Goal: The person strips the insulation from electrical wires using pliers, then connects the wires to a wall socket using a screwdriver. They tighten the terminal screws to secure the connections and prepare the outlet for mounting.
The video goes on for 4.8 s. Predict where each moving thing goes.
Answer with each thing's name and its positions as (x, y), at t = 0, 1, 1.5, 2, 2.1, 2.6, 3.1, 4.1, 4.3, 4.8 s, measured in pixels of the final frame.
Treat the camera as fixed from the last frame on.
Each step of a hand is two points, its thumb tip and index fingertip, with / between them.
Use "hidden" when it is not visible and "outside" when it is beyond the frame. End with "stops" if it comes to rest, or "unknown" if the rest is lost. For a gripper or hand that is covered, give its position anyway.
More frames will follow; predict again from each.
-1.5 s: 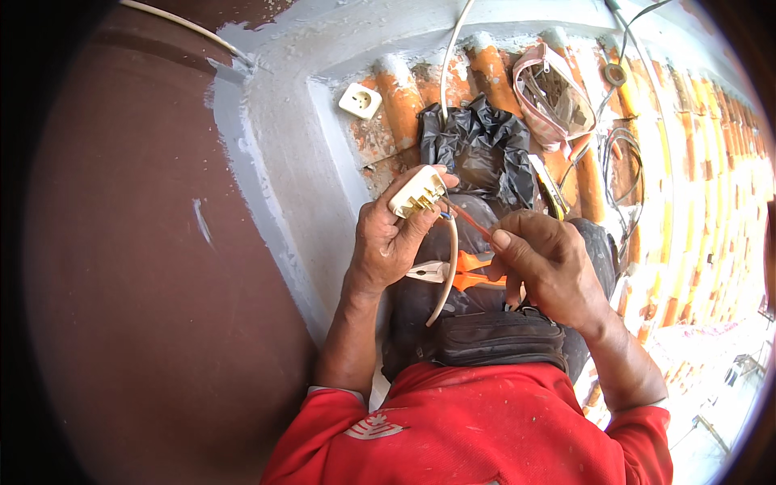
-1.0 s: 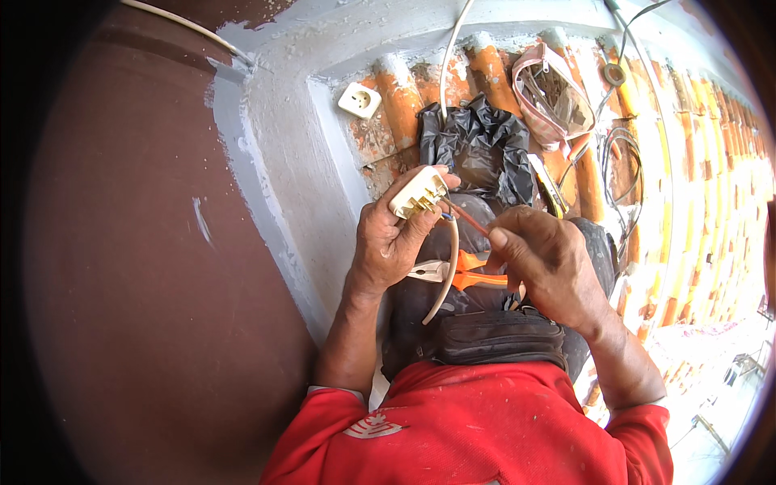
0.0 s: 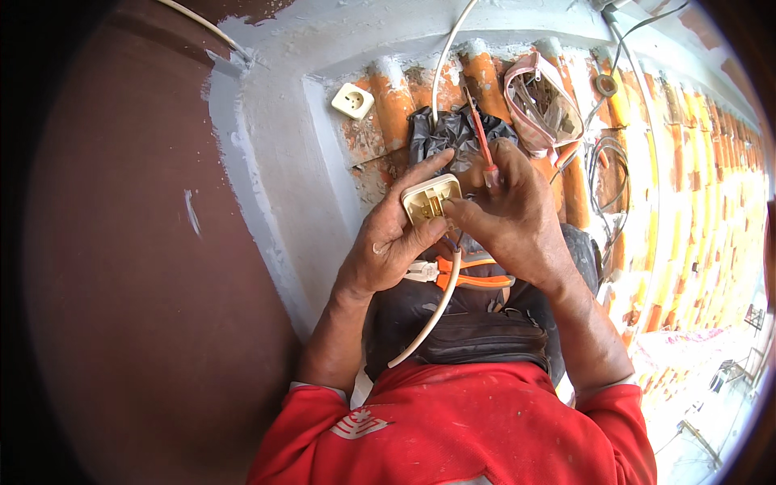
cream socket base with attached short white cable: (432, 201) (448, 196) (453, 200) (458, 200) (457, 196) (438, 191) (403, 172) (409, 175) (410, 175) (415, 167)
red tester screwdriver: (481, 139) (491, 146) (507, 162) (508, 157) (504, 158) (485, 155) (461, 190) (462, 221) (459, 215) (459, 202)
left hand: (445, 218)/(443, 154) (459, 204)/(462, 174) (447, 217)/(459, 154) (459, 217)/(463, 157) (458, 217)/(462, 163) (424, 194)/(439, 180) (394, 175)/(406, 155) (402, 182)/(407, 161) (404, 183)/(406, 162) (410, 175)/(413, 159)
right hand: (455, 207)/(479, 184) (451, 202)/(484, 186) (453, 222)/(489, 188) (458, 221)/(494, 192) (458, 214)/(492, 193) (454, 199)/(476, 185) (459, 227)/(457, 204) (487, 247)/(485, 231) (485, 242)/(480, 231) (483, 227)/(490, 220)

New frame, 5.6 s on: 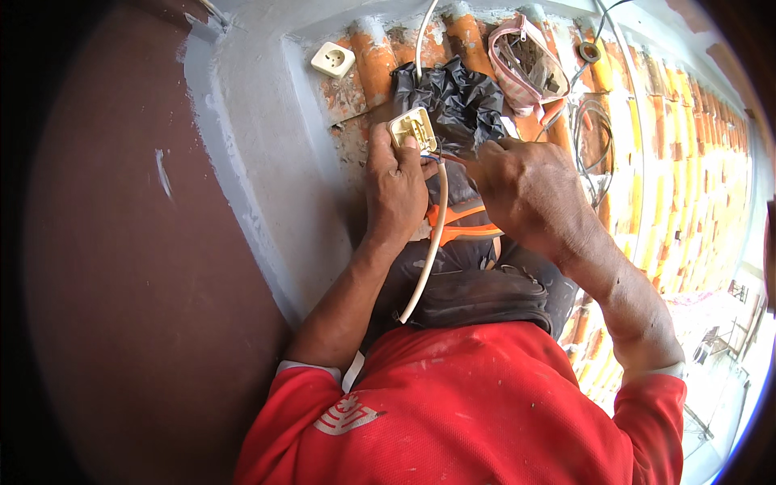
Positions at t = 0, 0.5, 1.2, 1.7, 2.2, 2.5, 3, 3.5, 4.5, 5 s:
cream socket base with attached short white cable: (412, 131) (413, 132) (411, 133) (428, 129) (439, 116) (419, 114) (415, 100) (404, 110) (418, 130) (418, 124)
red tester screwdriver: (456, 159) (457, 160) (453, 160) (508, 137) (514, 138) (515, 135) (465, 163) (439, 150) stops
left hand: (409, 136)/(413, 128) (408, 136)/(413, 127) (406, 136)/(411, 124) (414, 129)/(426, 112) (431, 121)/(436, 97) (411, 117)/(432, 101) (402, 109)/(429, 88) (397, 112)/(406, 96) (417, 129)/(420, 124) (415, 125)/(419, 114)
right hand: (483, 179)/(492, 174) (481, 170)/(491, 166) (492, 171)/(495, 165) (486, 163)/(486, 146) (475, 145)/(477, 135) (473, 165)/(473, 148) (471, 190)/(477, 149) (488, 174)/(470, 155) (466, 167)/(474, 165) (465, 163)/(467, 159)

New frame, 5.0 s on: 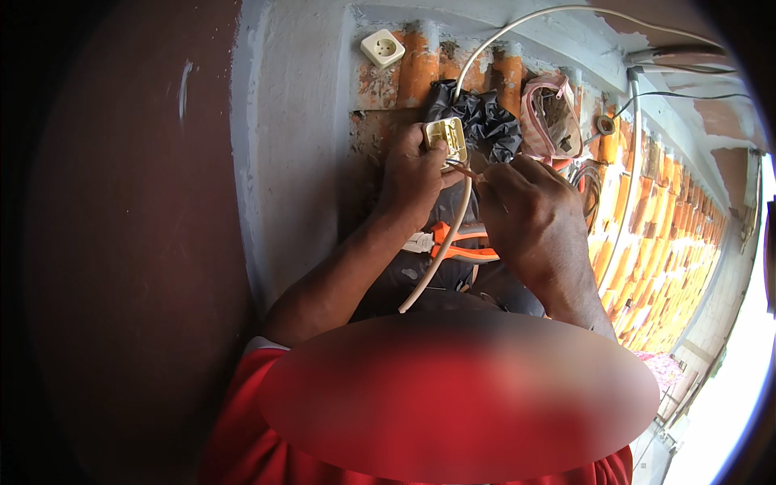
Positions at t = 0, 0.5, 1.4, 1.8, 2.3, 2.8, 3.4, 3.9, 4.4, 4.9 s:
cream socket base with attached short white cable: (445, 139) (441, 138) (441, 139) (440, 138) (433, 140) (432, 140) (432, 141) (436, 137) (428, 140) (437, 145)
red tester screwdriver: (472, 175) (466, 169) (470, 168) (469, 165) (547, 146) (442, 179) (521, 152) (428, 141) (465, 136) (454, 123)
left hand: (443, 139)/(448, 130) (443, 139)/(447, 135) (442, 138)/(444, 133) (440, 136)/(442, 128) (427, 136)/(440, 128) (423, 141)/(432, 128) (428, 143)/(434, 127) (433, 150)/(436, 130) (421, 143)/(427, 125) (433, 147)/(444, 130)
right hand: (492, 192)/(497, 189) (496, 191)/(497, 188) (506, 184)/(496, 171) (506, 181)/(497, 168) (524, 176)/(537, 159) (444, 177)/(451, 159) (460, 170)/(462, 172) (449, 170)/(463, 170) (450, 165)/(451, 163) (453, 147)/(453, 137)

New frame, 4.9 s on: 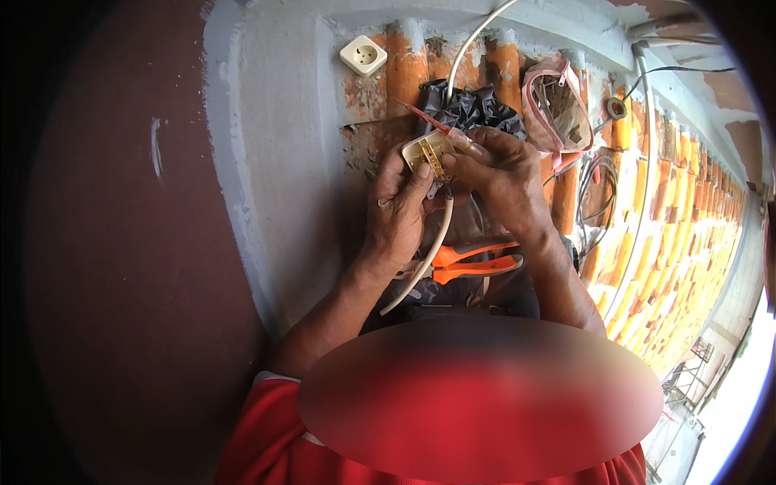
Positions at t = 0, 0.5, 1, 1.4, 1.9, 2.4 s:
cream socket base with attached short white cable: (430, 156) (434, 162) (438, 167) (441, 172) (449, 178) (454, 181)
red tester screwdriver: (446, 130) (447, 127) (448, 129) (445, 134) (464, 139) (468, 149)
left hand: (425, 160)/(437, 138) (428, 168)/(441, 143) (434, 174)/(446, 146) (436, 179)/(447, 146) (443, 183)/(455, 149) (446, 193)/(453, 154)
right hand: (447, 157)/(448, 145) (448, 169)/(451, 153) (451, 173)/(455, 157) (452, 185)/(458, 168) (464, 186)/(456, 162) (468, 189)/(468, 171)

